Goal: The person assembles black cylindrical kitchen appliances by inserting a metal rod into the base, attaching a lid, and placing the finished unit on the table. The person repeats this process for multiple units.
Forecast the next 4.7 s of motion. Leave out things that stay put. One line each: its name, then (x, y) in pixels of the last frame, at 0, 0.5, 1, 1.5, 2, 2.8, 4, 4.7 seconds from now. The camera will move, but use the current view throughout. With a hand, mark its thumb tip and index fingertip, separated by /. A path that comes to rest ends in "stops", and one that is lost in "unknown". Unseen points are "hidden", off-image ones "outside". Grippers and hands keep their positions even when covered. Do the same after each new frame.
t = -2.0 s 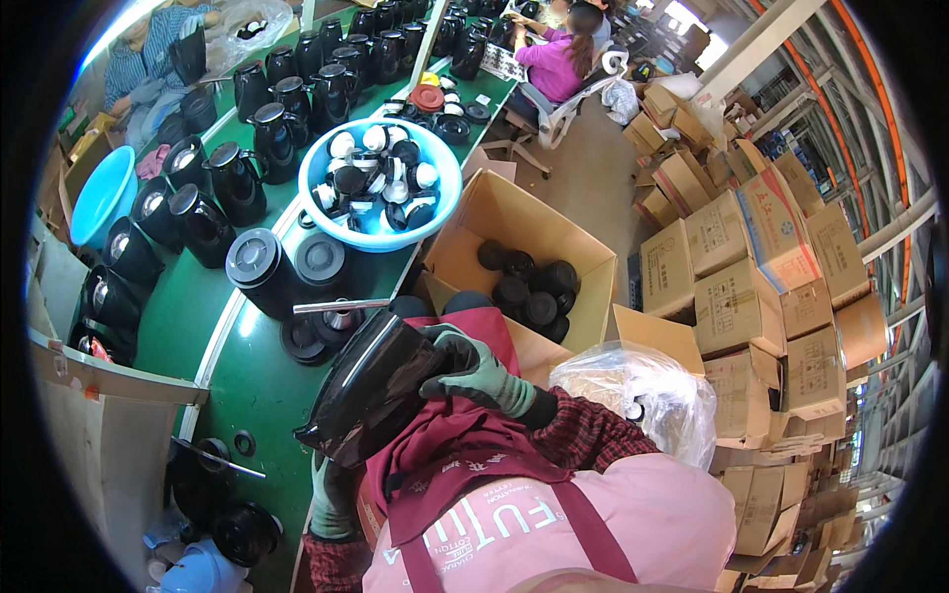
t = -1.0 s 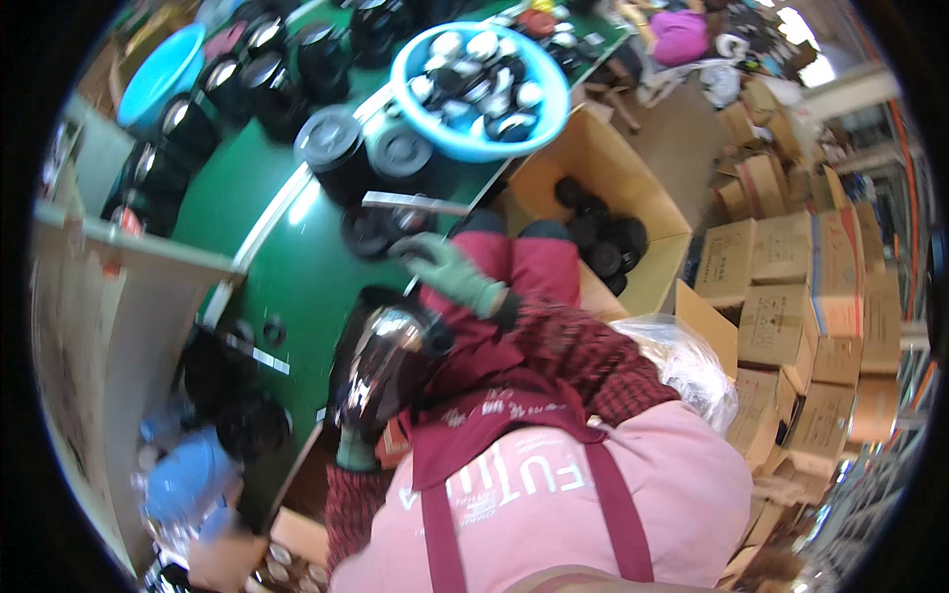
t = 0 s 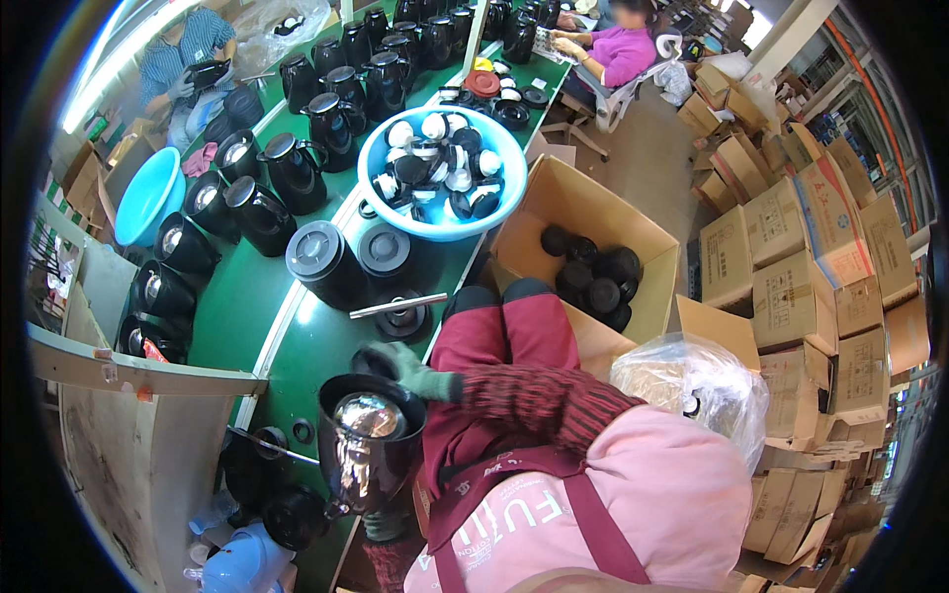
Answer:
glossy black thermos jug: (369, 445) (401, 420) (428, 413) (431, 412) (448, 405) (468, 410) (493, 386) (509, 423)
round black base cap: (375, 365) (459, 378) (495, 370) (500, 366) (527, 364) hidden hidden hidden
left hand: (392, 453)/(373, 431) (383, 441)/(365, 408) (422, 422)/(412, 391) (405, 424)/(395, 395) (387, 439)/(380, 406) (423, 423)/(408, 385) (516, 440)/(480, 402) (530, 462)/(497, 443)
right hand: (373, 382)/(362, 351) (480, 428)/(450, 336) (493, 425)/(467, 341) (497, 409)/(475, 321) (503, 338)/(463, 326) (502, 338)/(467, 335) (501, 393)/(490, 356) (514, 397)/(487, 371)

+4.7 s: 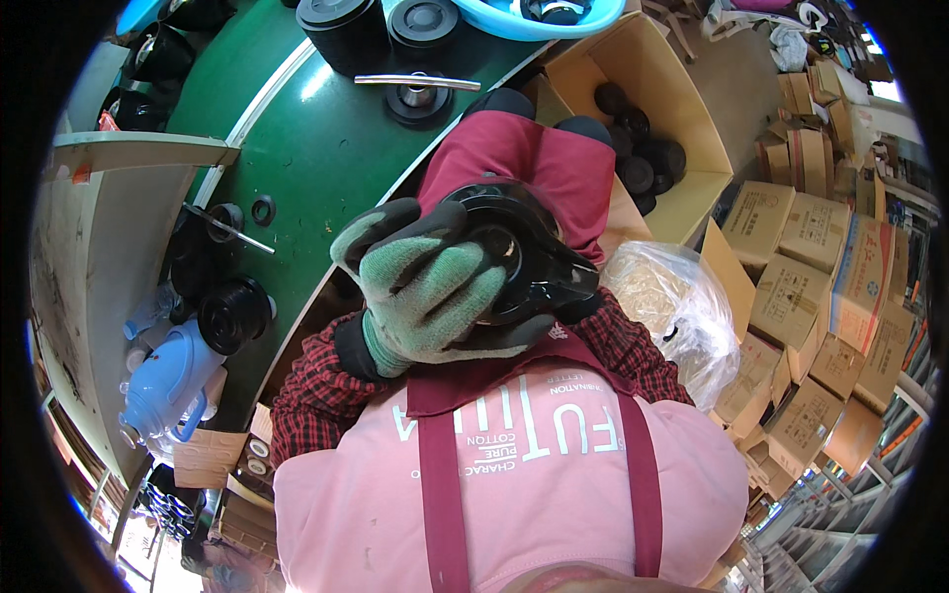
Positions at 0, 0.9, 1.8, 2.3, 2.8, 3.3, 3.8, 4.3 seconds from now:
glossy black thermos jug: (512, 255) (490, 234) (494, 190) (526, 210) (431, 183) (335, 151) (330, 160) (327, 147)
left hand: (525, 316)/(501, 274) (515, 296)/(406, 175) (419, 175)/(413, 146) (514, 287)/(493, 110) (454, 232)/(399, 123) (340, 165)/(289, 139) (327, 191)/(316, 158) (315, 148)/(277, 123)
right hand: (523, 229)/(503, 188) (496, 244)/(497, 202) (585, 157)/(563, 125) (529, 231)/(516, 174) (515, 189)/(493, 174) (481, 195)/(460, 202) (463, 209)/(435, 214) (441, 205)/(423, 208)

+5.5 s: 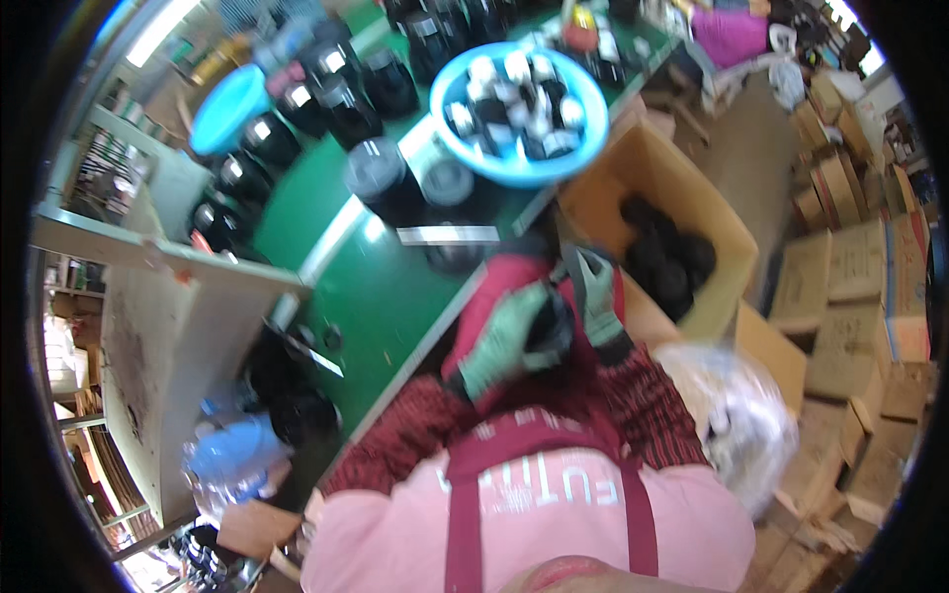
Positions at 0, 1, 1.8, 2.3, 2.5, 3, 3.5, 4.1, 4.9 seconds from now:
metal T-handle wrench: (449, 237) (556, 277) (566, 280) (536, 311) (555, 282) (518, 287) (491, 283) (496, 290) (518, 304)
left hand: (556, 357)/(555, 298) (561, 265)/(553, 220) (565, 275)/(556, 272) (584, 265)/(590, 260) (568, 252)/(568, 241) (539, 296)/(535, 274) (519, 282)/(508, 249) (513, 312)/(503, 270) (511, 308)/(525, 289)
right hand: (556, 260)/(553, 266) (577, 267)/(573, 259) (589, 249)/(579, 245) (477, 371)/(465, 366) (520, 324)/(507, 314) (516, 246)/(512, 231) (503, 238)/(502, 233) (500, 263)/(501, 260) (534, 316)/(543, 295)

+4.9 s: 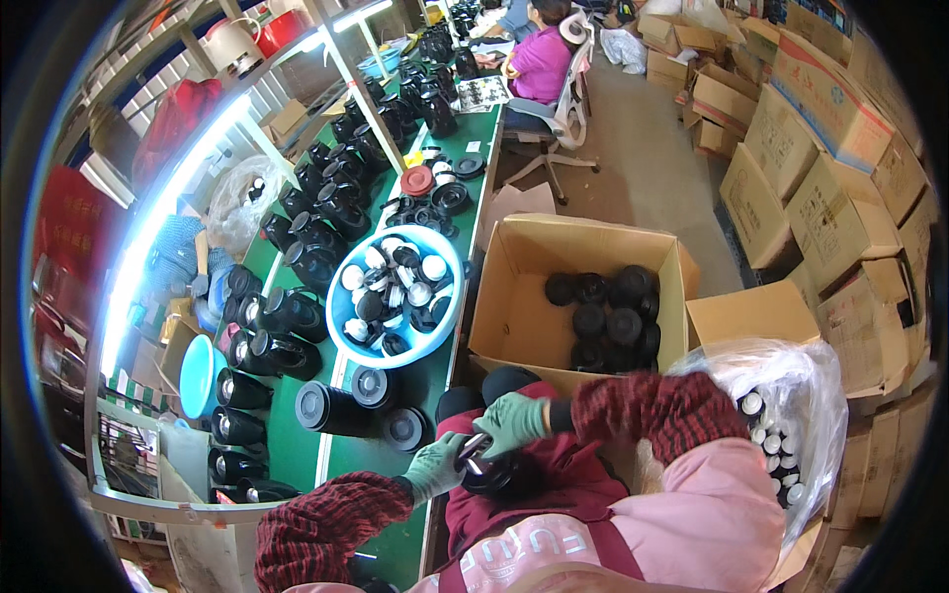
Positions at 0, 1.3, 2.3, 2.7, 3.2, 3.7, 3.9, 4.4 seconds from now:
round black base cap: (488, 467) (470, 458) (494, 449) (492, 462) (506, 464) hidden hidden hidden
metal T-handle wrench: (474, 452) (488, 419) (499, 415) (495, 436) (499, 454) (506, 472) stops
left hand: (465, 461)/(469, 441) (447, 432)/(424, 405) (490, 436)/(472, 424) (488, 467)/(479, 438) (494, 464)/(481, 445) (495, 480)/(495, 448) (496, 480)/(498, 447) (485, 472)/(507, 450)
right hand: (486, 458)/(490, 435) (499, 439)/(515, 437) (505, 410)/(493, 399) (512, 428)/(509, 417) (512, 445)/(513, 436) (510, 463)/(510, 456) (509, 468)/(509, 461) (500, 474)/(501, 469)

